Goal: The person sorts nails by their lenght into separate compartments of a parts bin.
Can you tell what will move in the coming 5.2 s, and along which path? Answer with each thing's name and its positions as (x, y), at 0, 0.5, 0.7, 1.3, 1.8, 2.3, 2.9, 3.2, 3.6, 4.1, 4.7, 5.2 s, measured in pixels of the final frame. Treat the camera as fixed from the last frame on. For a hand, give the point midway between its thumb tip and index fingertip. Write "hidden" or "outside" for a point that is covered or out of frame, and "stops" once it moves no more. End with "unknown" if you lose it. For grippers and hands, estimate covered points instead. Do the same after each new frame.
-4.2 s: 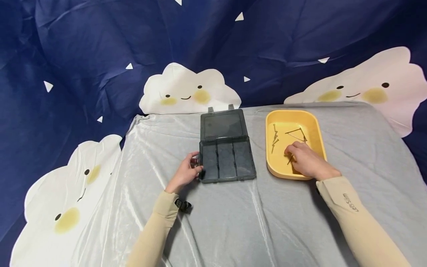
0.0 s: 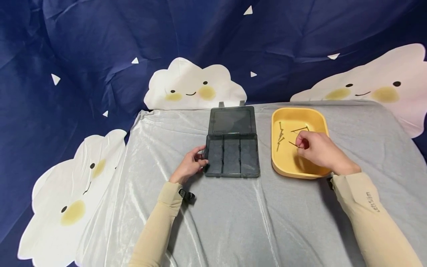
long dark nail: (295, 145) (285, 136) (280, 133) (261, 128) (244, 129) (233, 136) (229, 140) (228, 140) (232, 146) stops
right hand: (304, 148) (294, 138) (289, 136) (269, 130) (252, 133) (241, 138) (236, 142) (237, 142) (241, 136) (251, 132) (277, 121) (296, 117)

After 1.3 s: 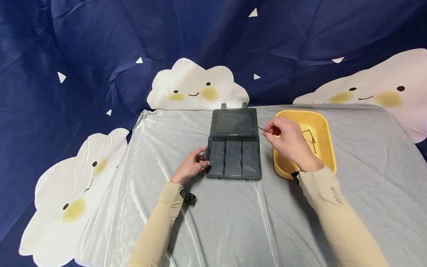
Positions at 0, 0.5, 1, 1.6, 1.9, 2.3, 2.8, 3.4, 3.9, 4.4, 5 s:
long dark nail: (264, 130) (246, 130) (236, 137) (231, 141) (230, 141) (234, 147) stops
right hand: (271, 132) (254, 135) (243, 139) (239, 143) (239, 143) (243, 138) (253, 133) (280, 123) (298, 119) (302, 135) (306, 140)

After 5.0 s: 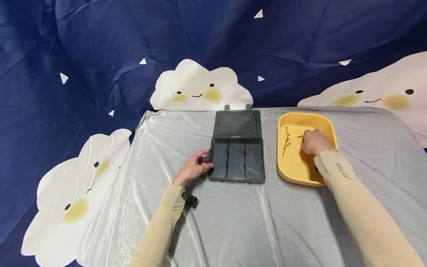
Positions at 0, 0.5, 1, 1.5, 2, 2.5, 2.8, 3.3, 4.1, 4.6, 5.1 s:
long dark nail: hidden (299, 143) (299, 147) (299, 148) (300, 146) (301, 138) (299, 135) (290, 129) (268, 125) (253, 133) (240, 143)
right hand: (311, 143) (310, 148) (307, 154) (307, 155) (307, 154) (307, 142) (307, 139) (297, 132) (277, 128) (261, 134) (248, 143)

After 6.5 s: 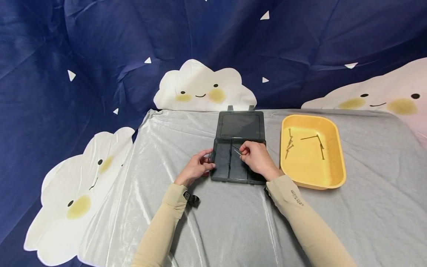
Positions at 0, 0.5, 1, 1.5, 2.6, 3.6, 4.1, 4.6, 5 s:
long dark nail: (308, 138) (308, 138) (308, 138) (308, 138) (308, 138) (301, 147) (298, 149) (296, 149) (295, 152)
right hand: (246, 154) (253, 150) (270, 141) (296, 128) (310, 138) (312, 146) (309, 152) (304, 154) (304, 157)

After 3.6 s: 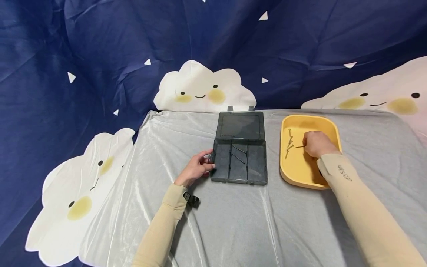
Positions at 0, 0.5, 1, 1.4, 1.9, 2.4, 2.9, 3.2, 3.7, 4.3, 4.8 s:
long dark nail: (300, 147) (297, 149) (295, 149) (294, 152) (293, 153) (297, 149) (299, 142) (297, 137) (289, 132) (277, 133) (264, 138)
right hand: (312, 146) (308, 152) (304, 154) (304, 157) (303, 157) (305, 155) (307, 148) (305, 143) (298, 136) (288, 137) (273, 140)

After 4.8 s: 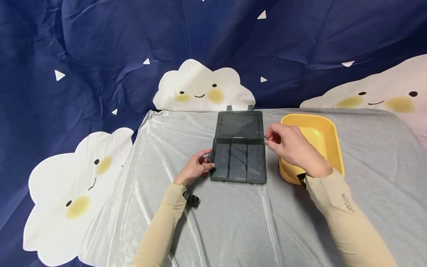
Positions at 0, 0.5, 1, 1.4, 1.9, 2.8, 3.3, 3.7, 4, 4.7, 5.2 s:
long dark nail: (263, 138) (246, 150) (239, 159) (238, 162) (231, 167) stops
right hand: (272, 140) (254, 150) (247, 160) (246, 163) (249, 159) (288, 150) (313, 152) (316, 155) (316, 156) (317, 161) (317, 165)

